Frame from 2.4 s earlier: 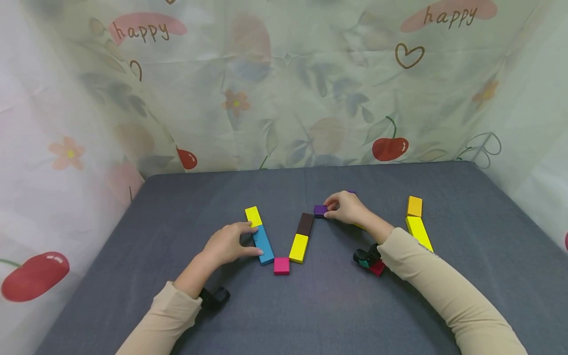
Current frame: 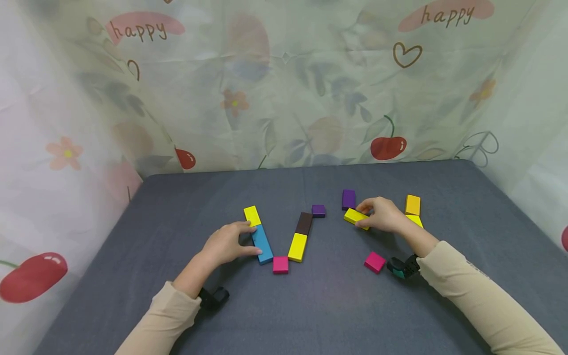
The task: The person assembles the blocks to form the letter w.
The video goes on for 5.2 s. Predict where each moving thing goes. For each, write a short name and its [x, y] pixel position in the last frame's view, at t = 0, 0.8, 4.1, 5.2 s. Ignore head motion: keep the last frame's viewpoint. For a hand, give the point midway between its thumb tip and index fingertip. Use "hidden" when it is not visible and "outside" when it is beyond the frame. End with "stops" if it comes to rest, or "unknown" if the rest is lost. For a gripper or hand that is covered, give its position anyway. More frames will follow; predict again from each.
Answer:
short yellow block: [357, 219] [357, 219] [337, 222] [338, 223]
right hand: [353, 216] [355, 217] [339, 223] [353, 203]

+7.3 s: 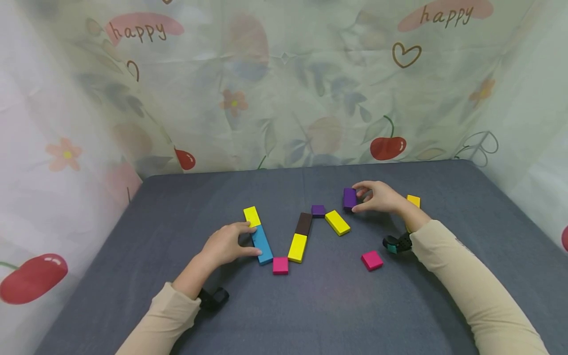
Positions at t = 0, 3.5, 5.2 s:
purple rectangular block: [351, 199] [354, 240] [354, 243]
right hand: [350, 198] [354, 236] [350, 232]

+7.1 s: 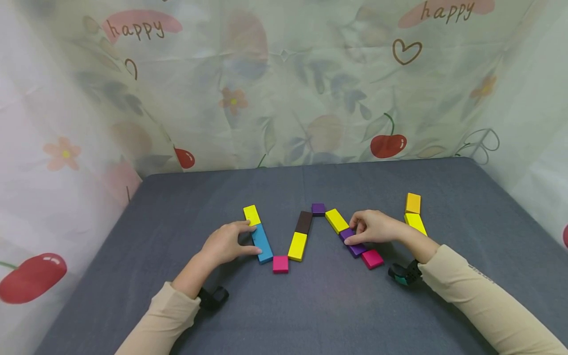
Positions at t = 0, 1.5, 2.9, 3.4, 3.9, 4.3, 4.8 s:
right hand: [347, 234] [360, 235] [376, 256] stops

